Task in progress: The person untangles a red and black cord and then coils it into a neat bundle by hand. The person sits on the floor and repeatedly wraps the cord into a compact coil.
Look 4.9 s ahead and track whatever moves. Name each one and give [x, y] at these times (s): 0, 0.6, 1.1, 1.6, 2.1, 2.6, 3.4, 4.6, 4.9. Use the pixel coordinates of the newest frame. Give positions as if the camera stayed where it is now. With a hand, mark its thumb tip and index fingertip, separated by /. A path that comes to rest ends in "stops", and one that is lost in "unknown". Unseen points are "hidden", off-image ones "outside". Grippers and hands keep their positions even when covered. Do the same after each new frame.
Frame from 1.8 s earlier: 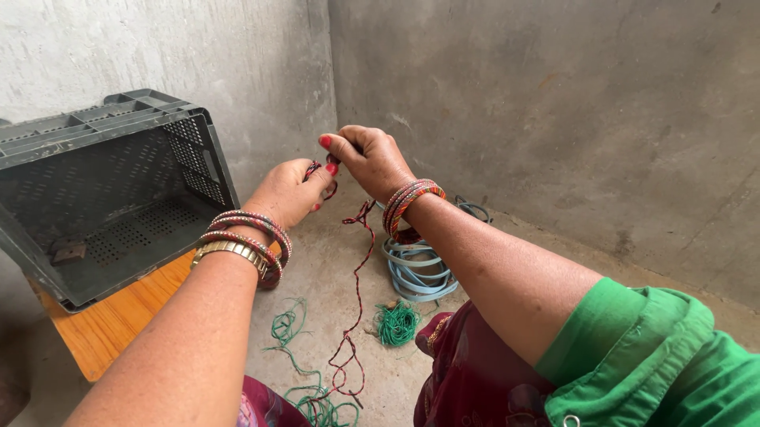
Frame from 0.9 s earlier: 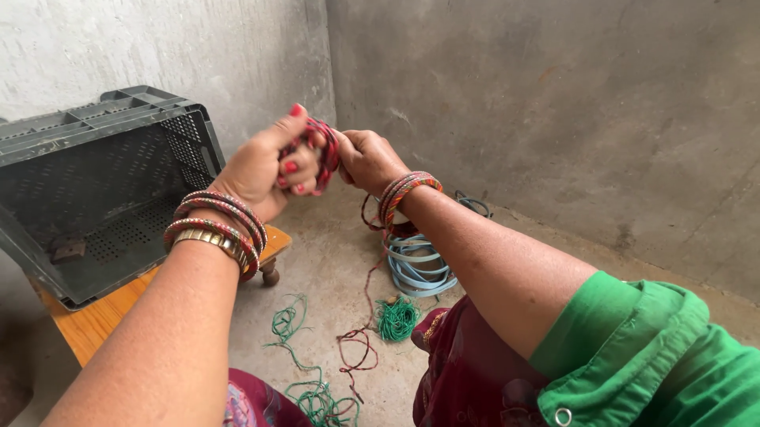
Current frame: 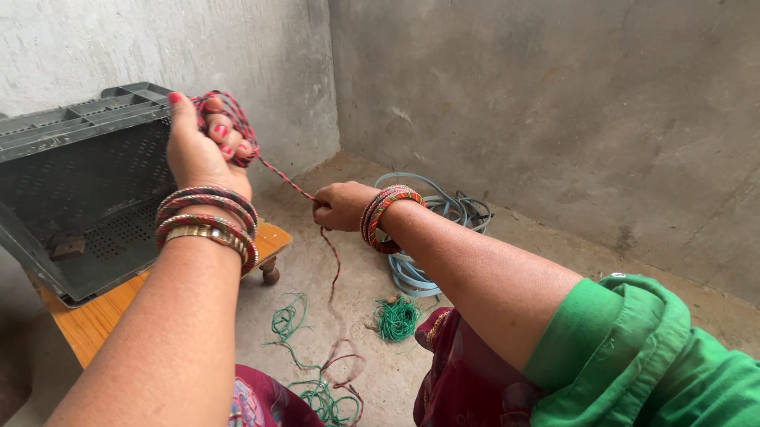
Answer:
red and black cord: [242, 128] [225, 155] [203, 124] [292, 172] [284, 169] [276, 156] [234, 138] [179, 147] [173, 146]
left hand: [170, 92]/[214, 109] [161, 110]/[188, 117] [215, 117]/[215, 131] [301, 175]/[285, 181] [295, 174]/[280, 180] [287, 160]/[269, 167] [249, 139]/[234, 151] [186, 144]/[183, 158] [185, 141]/[181, 156]
right hand: [319, 212]/[319, 217] [331, 202]/[311, 210] [305, 204]/[290, 210] [315, 176]/[313, 168] [313, 160]/[312, 163] [324, 159]/[297, 158] [327, 186]/[324, 194] [332, 155]/[329, 160] [372, 173]/[357, 175]

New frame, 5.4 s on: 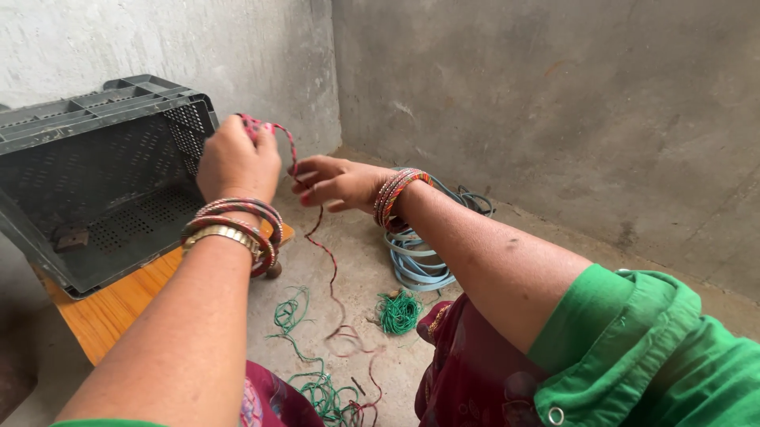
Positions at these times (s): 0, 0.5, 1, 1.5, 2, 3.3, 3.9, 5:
red and black cord: [252, 127] [230, 137] [318, 199] [289, 133] [238, 119] [317, 156] [203, 110] [324, 157]
left hand: [266, 127]/[250, 136] [244, 138]/[229, 151] [325, 160]/[316, 193] [252, 91]/[274, 110] [256, 114]/[248, 122] [298, 109]/[309, 152] [230, 105]/[225, 107] [306, 115]/[314, 158]
right hand: [308, 202]/[291, 172] [308, 157]/[310, 174] [353, 127]/[354, 130] [313, 189]/[307, 191] [281, 199]/[278, 200] [329, 170]/[330, 181] [297, 240]/[299, 243] [330, 165]/[325, 159]

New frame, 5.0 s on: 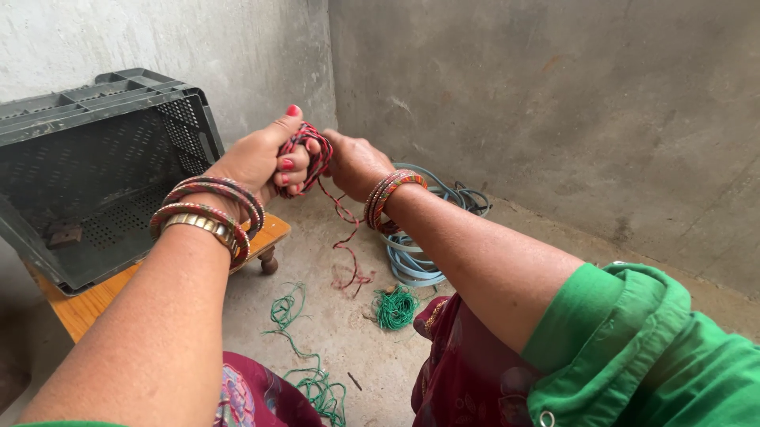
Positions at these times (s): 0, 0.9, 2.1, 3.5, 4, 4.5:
red and black cord: [318, 152] [221, 137] [273, 197] [266, 154] [256, 143] [264, 142]
left hand: [299, 109]/[307, 153] [150, 86]/[194, 100] [292, 173]/[302, 195] [262, 122]/[262, 148] [244, 110]/[248, 138] [256, 110]/[260, 136]
right hand: [324, 160]/[319, 154] [306, 204]/[306, 210] [308, 174]/[300, 172] [367, 171]/[354, 170] [294, 190]/[290, 190] [293, 175]/[301, 165]

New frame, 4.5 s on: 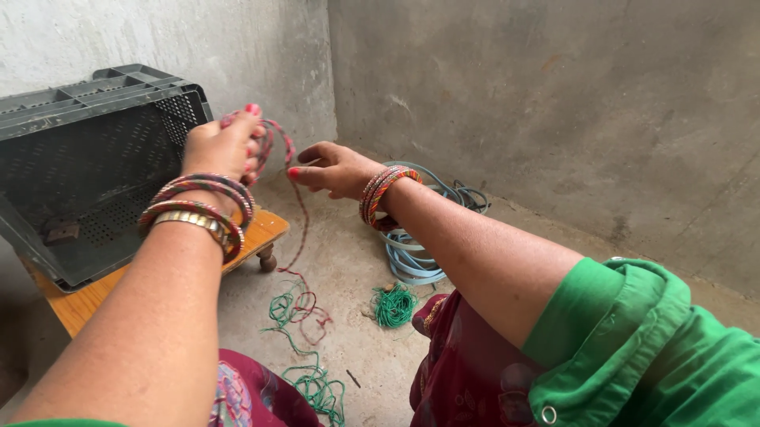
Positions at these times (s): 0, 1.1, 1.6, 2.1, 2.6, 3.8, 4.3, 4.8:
red and black cord: [265, 140] [273, 124] [199, 135] [306, 151] [209, 106] [295, 144] [212, 118] [202, 126]
left hand: [256, 108]/[261, 134] [257, 82]/[259, 114] [190, 116]/[202, 139] [283, 93]/[299, 138] [229, 93]/[239, 111] [267, 95]/[285, 126] [243, 112]/[237, 125] [226, 113]/[237, 135]
right hand: [293, 173]/[302, 163] [317, 186]/[303, 189] [300, 140]/[304, 143] [368, 125]/[358, 133] [275, 198]/[274, 202] [307, 187]/[313, 192] [284, 198]/[280, 201] [288, 219]/[285, 222]

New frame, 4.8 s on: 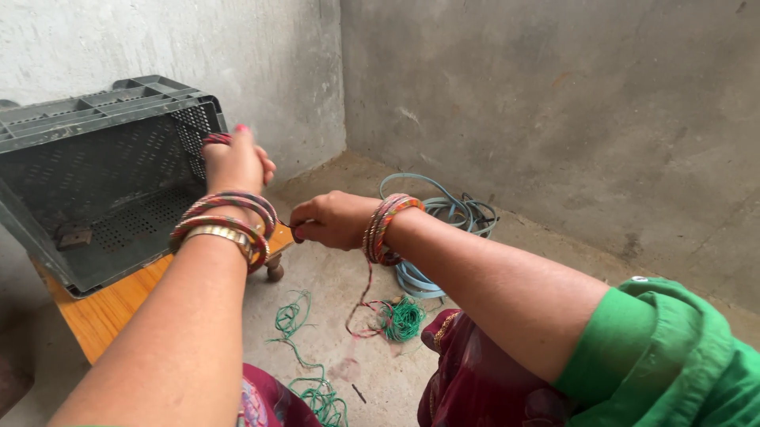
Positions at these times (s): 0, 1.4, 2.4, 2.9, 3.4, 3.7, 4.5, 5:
red and black cord: [220, 140] [320, 225] [345, 219] [343, 215] [343, 207] [339, 226] [293, 170] [230, 144]
left hand: [243, 127]/[253, 149] [321, 233]/[294, 232] [309, 216]/[287, 223] [307, 211]/[287, 223] [326, 213]/[309, 229] [336, 201]/[322, 222] [283, 129]/[281, 148] [241, 139]/[254, 146]
right hand: [301, 233]/[297, 235] [343, 235]/[343, 230] [344, 229]/[346, 222] [345, 227]/[343, 221] [340, 210]/[341, 205] [340, 207]/[339, 203] [336, 226]/[326, 211] [282, 213]/[284, 209]

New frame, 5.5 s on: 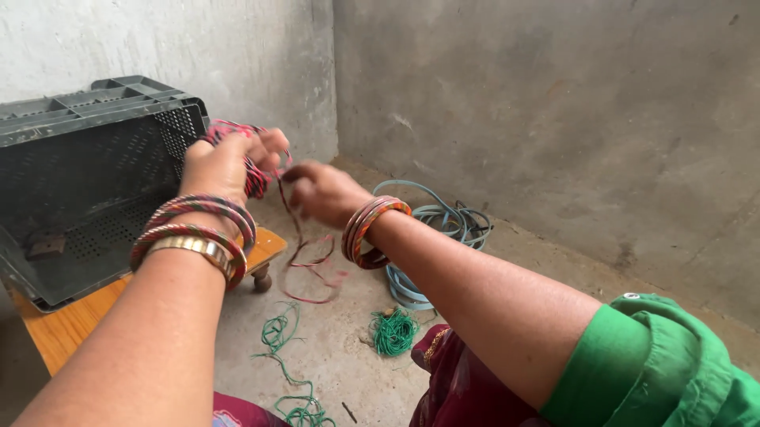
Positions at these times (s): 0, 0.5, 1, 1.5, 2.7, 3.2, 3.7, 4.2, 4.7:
red and black cord: [252, 168] [299, 181] [306, 176] [285, 171] [289, 155] [288, 146] [286, 131] [284, 135] [276, 133]
left hand: [244, 135]/[256, 134] [304, 136]/[307, 149] [296, 129]/[293, 145] [285, 120]/[295, 137] [289, 137]/[301, 134] [293, 130]/[303, 111] [272, 111]/[287, 106] [238, 88]/[286, 116] [226, 76]/[274, 105]
right hand: [293, 181]/[284, 175] [314, 113]/[294, 152] [315, 126]/[288, 137] [297, 135]/[272, 126] [302, 149]/[289, 123] [311, 130]/[292, 116] [308, 111]/[289, 120] [308, 118]/[297, 120] [303, 119]/[279, 141]

